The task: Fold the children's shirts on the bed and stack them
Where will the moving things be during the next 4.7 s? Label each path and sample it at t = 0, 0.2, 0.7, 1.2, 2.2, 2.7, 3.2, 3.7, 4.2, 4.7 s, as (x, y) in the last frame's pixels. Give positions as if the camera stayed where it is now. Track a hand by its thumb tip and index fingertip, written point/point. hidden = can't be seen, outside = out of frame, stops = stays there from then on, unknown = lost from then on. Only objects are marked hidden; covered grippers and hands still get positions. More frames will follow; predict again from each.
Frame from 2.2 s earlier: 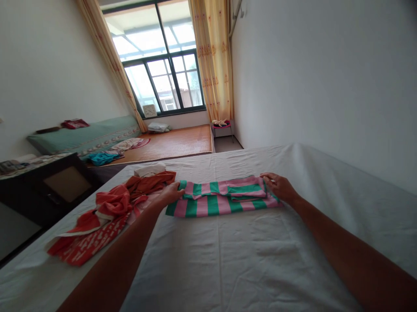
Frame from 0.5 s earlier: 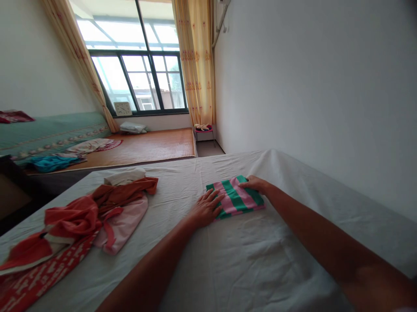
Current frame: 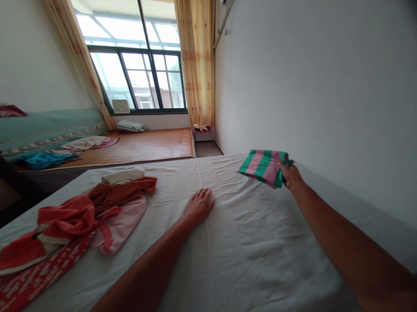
green and pink striped shirt: (270, 183) (279, 179) (282, 178) (276, 180) stops
orange cartoon-print shirt: (121, 192) (121, 192) (121, 192) (134, 188) (204, 180) (193, 199) (183, 200) (174, 188) (202, 180) (205, 180)
left hand: (214, 200)/(212, 191) (212, 199)/(210, 189) (188, 200)/(191, 196) (129, 178)/(129, 179) (164, 145)/(163, 141) (168, 233)/(175, 226) (203, 211)/(204, 206) (161, 178)/(162, 177) (164, 147)/(161, 150) (154, 190)/(164, 187)

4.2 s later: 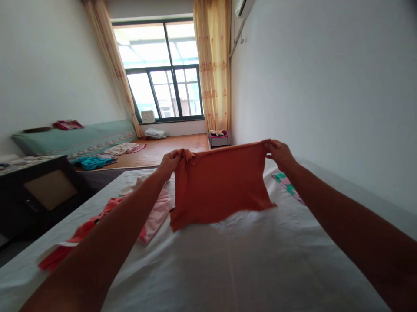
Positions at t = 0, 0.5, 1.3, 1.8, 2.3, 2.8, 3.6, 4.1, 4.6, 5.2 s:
orange cartoon-print shirt: (222, 182) (225, 182) (233, 217) (230, 198) (233, 205) (229, 193) (232, 204) (233, 219) (234, 215) (234, 214)
left hand: (190, 151)/(187, 153) (184, 187)/(190, 185) (194, 231)/(195, 230) unknown
right hand: (263, 143)/(264, 145) (291, 182)/(286, 183) (283, 214)/(281, 221) (266, 199)/(263, 188) (278, 212)/(273, 212) (282, 191)/(279, 188) (289, 215)/(285, 217) (276, 225)/(272, 223) (279, 225)/(278, 219) (242, 246)/(228, 230)

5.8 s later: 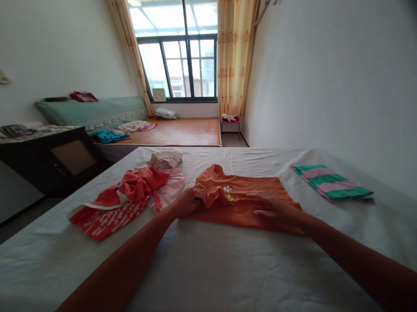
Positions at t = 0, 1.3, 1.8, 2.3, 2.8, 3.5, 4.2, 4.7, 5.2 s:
orange cartoon-print shirt: (242, 201) (247, 200) (248, 201) (248, 201) (248, 201) (245, 203) (249, 204) (250, 208) (250, 207)
left hand: (205, 200)/(208, 209) (195, 194)/(205, 189) (192, 191)/(200, 190) (201, 182)/(203, 178) (184, 180)/(186, 177) (203, 172)/(203, 169) (206, 186)/(211, 187) (204, 203)/(206, 206) (198, 195)/(201, 192)
right hand: (254, 214)/(245, 197) (236, 193)/(228, 195) (219, 213)/(212, 198) (218, 212)/(211, 198) (219, 211)/(211, 198) (262, 178)/(259, 173) (280, 191)/(281, 190) (289, 204)/(285, 203) (289, 202)/(286, 202)

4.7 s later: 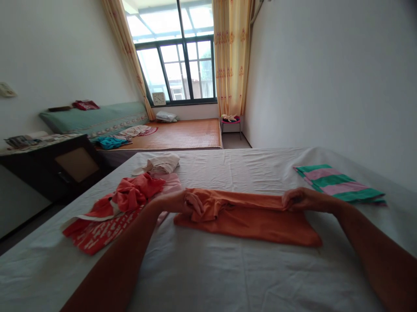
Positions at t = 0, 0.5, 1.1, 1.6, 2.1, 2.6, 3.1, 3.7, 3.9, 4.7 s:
orange cartoon-print shirt: (248, 217) (248, 215) (231, 223) (230, 223) (234, 221) (239, 225) (188, 236) (159, 231) (177, 228) (196, 220)
left hand: (198, 213)/(201, 216) (193, 204)/(196, 199) (193, 214)/(198, 213) (195, 201)/(194, 197) (203, 211)/(199, 211) (203, 212)/(199, 212) (190, 188)/(188, 191) (187, 179)/(189, 184) (203, 193)/(207, 190) (209, 199)/(209, 193)
right hand: (290, 211)/(287, 209) (290, 209)/(287, 208) (216, 219)/(206, 211) (213, 204)/(209, 199) (247, 214)/(244, 197) (289, 205)/(299, 210) (241, 194)/(244, 193) (209, 183)/(206, 184) (206, 209)/(203, 199) (221, 203)/(225, 201)

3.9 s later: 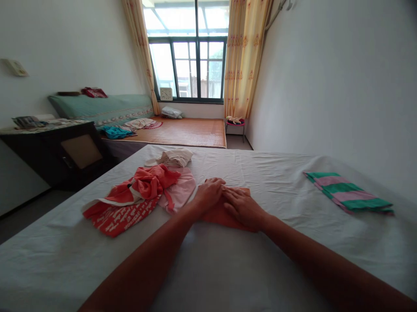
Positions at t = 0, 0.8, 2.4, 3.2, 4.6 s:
orange cartoon-print shirt: (228, 209) (239, 206) (364, 191) (376, 194) (376, 194)
red shirt with white lettering: (130, 198) (130, 198) (130, 198) (191, 190) (247, 200)
left hand: (222, 187)/(225, 185) (226, 194)/(225, 188) (213, 187)/(216, 183) (234, 182)/(239, 180) (221, 232)/(227, 219)
right hand: (227, 202)/(222, 193) (239, 198)/(243, 197) (311, 190)/(307, 181) (246, 187)/(242, 176) (251, 179)/(246, 181)

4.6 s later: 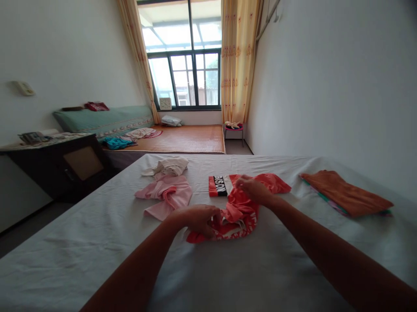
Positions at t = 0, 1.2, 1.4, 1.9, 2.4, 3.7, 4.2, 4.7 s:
red shirt with white lettering: (240, 206) (260, 205) (264, 215) (263, 197) (246, 167) (256, 203) (255, 204) (255, 194)
left hand: (213, 240)/(219, 226) (218, 222)/(225, 216) (240, 223)/(232, 224) (221, 169)/(220, 170) (205, 164)/(206, 160) (197, 196)/(202, 197) (199, 222)/(207, 216) (198, 187)/(200, 187)
right hand: (243, 184)/(239, 186) (322, 157)/(324, 155) (312, 162)/(316, 160) (296, 153)/(302, 151) (306, 176)/(313, 173) unknown

